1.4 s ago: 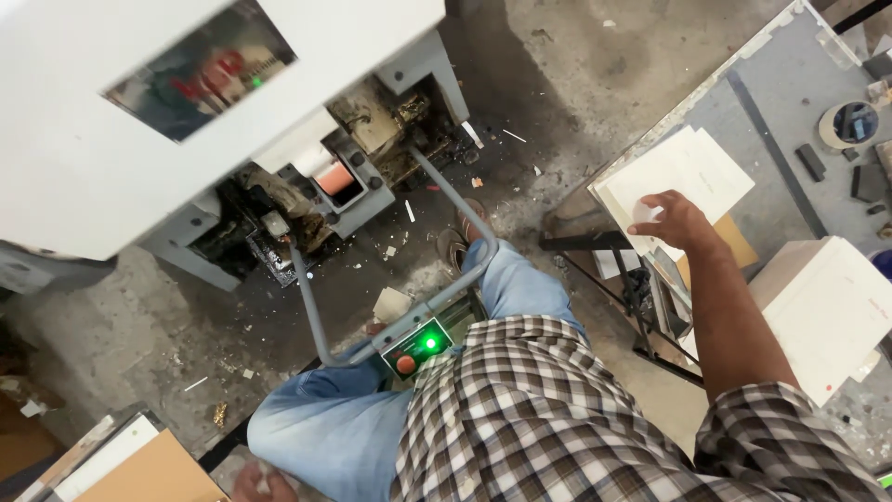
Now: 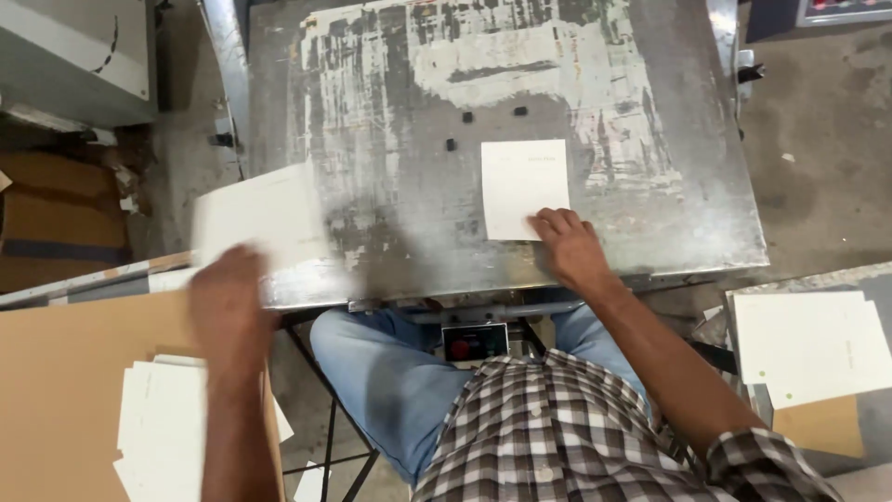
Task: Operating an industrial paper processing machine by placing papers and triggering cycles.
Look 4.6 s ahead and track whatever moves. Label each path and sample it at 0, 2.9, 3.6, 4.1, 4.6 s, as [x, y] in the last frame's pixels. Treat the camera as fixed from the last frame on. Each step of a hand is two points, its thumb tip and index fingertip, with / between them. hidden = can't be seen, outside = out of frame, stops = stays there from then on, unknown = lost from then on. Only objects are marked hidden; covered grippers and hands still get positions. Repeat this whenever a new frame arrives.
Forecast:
white printed card: [261, 223] hidden [191, 441] stops
white printed card: [525, 190] hidden [489, 90] [498, 176] [171, 278]
white printed card: [822, 351] [825, 337] [789, 326] [768, 173] [508, 186]
right hand: [551, 247]/[534, 216] [746, 355]/[768, 336] [837, 354]/[836, 345] [766, 253]/[780, 225] [543, 236]/[526, 212]

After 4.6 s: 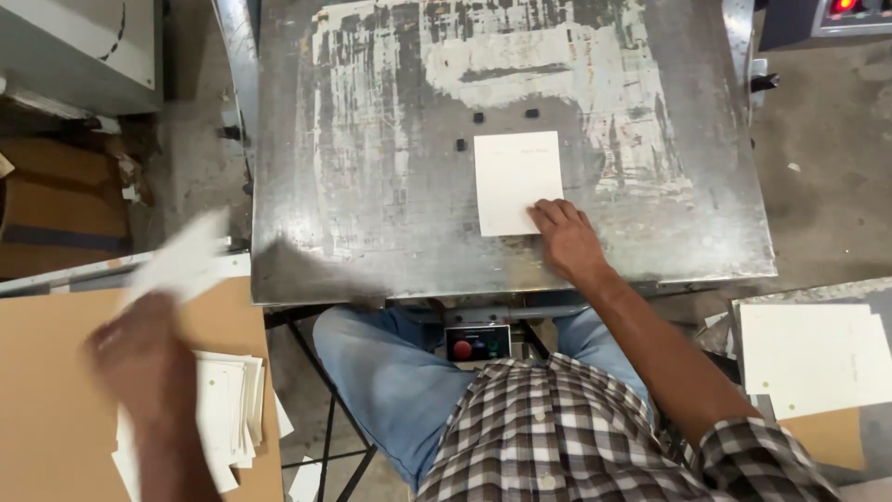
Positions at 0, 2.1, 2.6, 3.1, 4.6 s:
white printed card: [178, 265] hidden hidden hidden [170, 440]
white printed card: [519, 183] hidden hidden hidden [502, 174]
white printed card: [825, 360] [843, 336] [831, 338] [824, 341] [549, 251]
right hand: [549, 235]/[533, 210] [706, 321]/[752, 302] [734, 350]/[765, 330] [729, 354]/[755, 333] [602, 257]/[591, 245]

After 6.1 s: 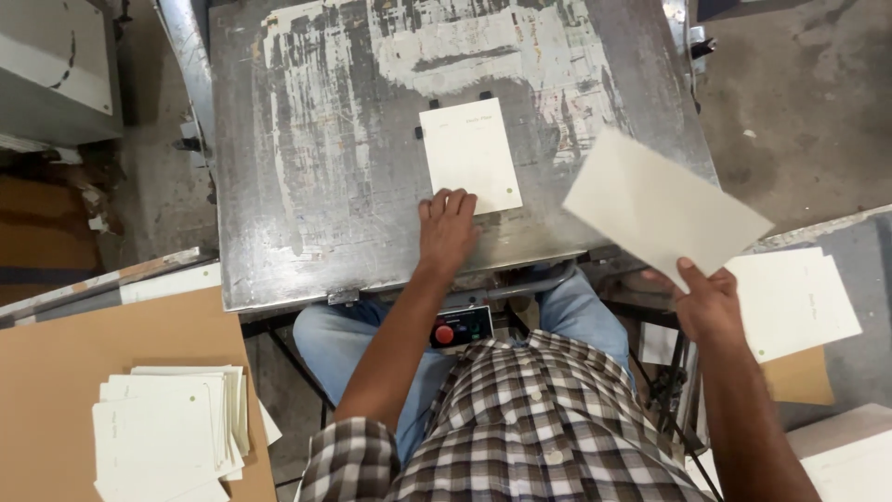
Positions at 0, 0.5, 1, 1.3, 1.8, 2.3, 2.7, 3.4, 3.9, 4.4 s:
white printed card: [470, 156] [442, 167] [27, 380] [147, 380] [179, 310] stops
white printed card: [665, 209] [549, 162] [481, 169] [476, 165] [482, 167] [484, 158] [490, 159] [486, 158] outside outside
left hand: [476, 227]/[475, 202] [387, 185]/[389, 189] [65, 440]/[80, 438] [206, 398]/[196, 401] [489, 351]/[492, 341] [496, 354]/[494, 346] [493, 357]/[487, 351] [489, 347]/[486, 334] [479, 330]/[487, 312] [457, 314]/[463, 295]
right hand: [680, 261]/[678, 249] [601, 228]/[585, 201] [518, 209]/[502, 188] [516, 209]/[497, 185] [517, 212]/[500, 190] [522, 210]/[502, 182] [527, 210]/[509, 185] [496, 216]/[504, 168] [469, 87]/[478, 44] [667, 276]/[682, 263]

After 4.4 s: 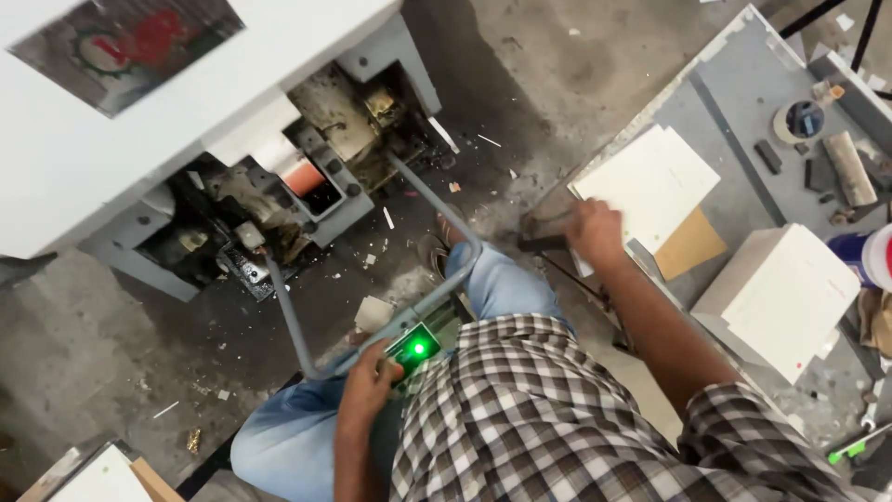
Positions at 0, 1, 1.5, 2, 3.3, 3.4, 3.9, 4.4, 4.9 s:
white printed card: [177, 67] [177, 67] [303, 227] [309, 221] outside outside hidden hidden hidden
white printed card: [651, 187] [661, 182] [615, 191] hidden [328, 222] [328, 222] [254, 120] hidden hidden
white printed card: hidden hidden hidden hidden [674, 206] [674, 206] [674, 206] [657, 193] [658, 188]
left hand: [389, 362]/[386, 338] [335, 334]/[333, 312] [360, 267]/[338, 250] [288, 252]/[273, 230] outside outside [273, 456]/[250, 444] [313, 417]/[304, 403] [323, 416]/[320, 399]
right hand: [560, 226]/[567, 209] [618, 224]/[627, 199] [644, 192]/[640, 182] [531, 173]/[509, 156] [366, 262]/[353, 218] [351, 258]/[345, 210] [338, 187]/[329, 155] [587, 236]/[613, 200] [616, 233]/[626, 202]

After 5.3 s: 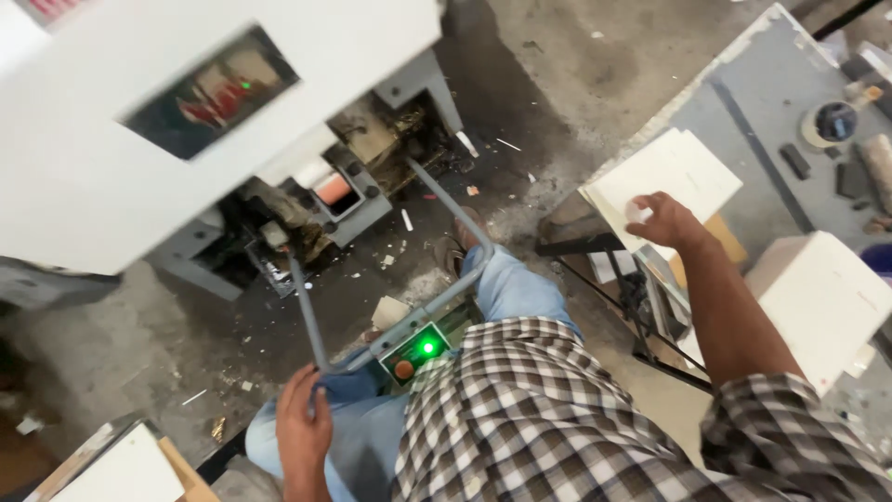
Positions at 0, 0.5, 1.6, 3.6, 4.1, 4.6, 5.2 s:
white printed card: hidden [287, 183] outside hidden hidden hidden hidden
white printed card: [669, 188] [650, 201] [328, 218] hidden hidden hidden [312, 216]
left hand: [319, 390]/[316, 372] [343, 240]/[319, 222] outside unknown
right hand: [631, 230]/[638, 204] [687, 206]/[686, 207] [395, 238]/[368, 228] [565, 228]/[573, 200] [634, 245]/[652, 211] [634, 240]/[644, 214] [716, 210]/[713, 205]

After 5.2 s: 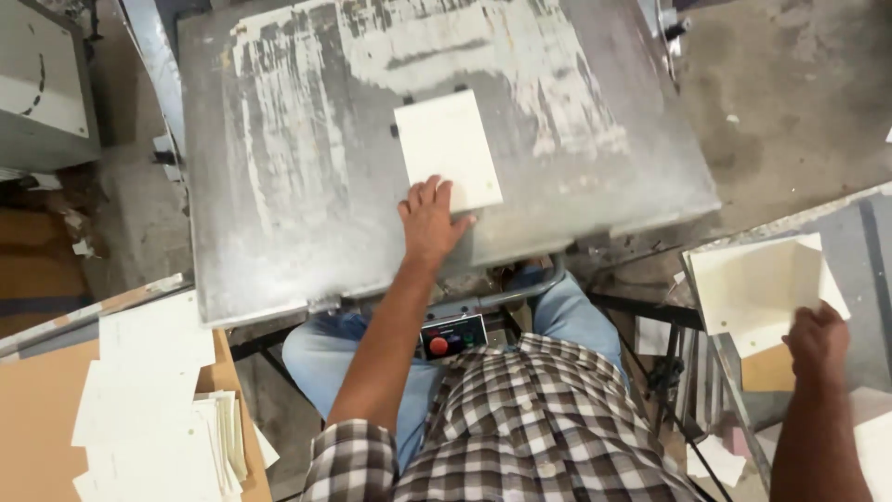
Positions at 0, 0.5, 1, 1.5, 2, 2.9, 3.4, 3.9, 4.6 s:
white printed card: [449, 153] [440, 164] [88, 379] [140, 470] [147, 472] hidden hidden hidden [141, 475]
white printed card: [760, 290] [669, 120] [466, 170] [451, 167] [455, 165] hidden hidden hidden [444, 160]
white printed card: hidden [780, 301] [780, 301] [780, 301] [780, 301] [780, 301] [787, 282] [779, 288] [765, 281]
left hand: [467, 214]/[453, 183] [438, 207]/[446, 191] [40, 433]/[50, 423] [196, 474]/[199, 478] [223, 466]/[221, 467] unknown
right hand: [801, 309]/[799, 304] [681, 209]/[677, 193] [506, 223]/[486, 199] [494, 212]/[474, 194] [493, 213]/[474, 194] [631, 263]/[653, 238] [701, 308]/[735, 283] [712, 313]/[732, 292] [802, 301]/[801, 295]

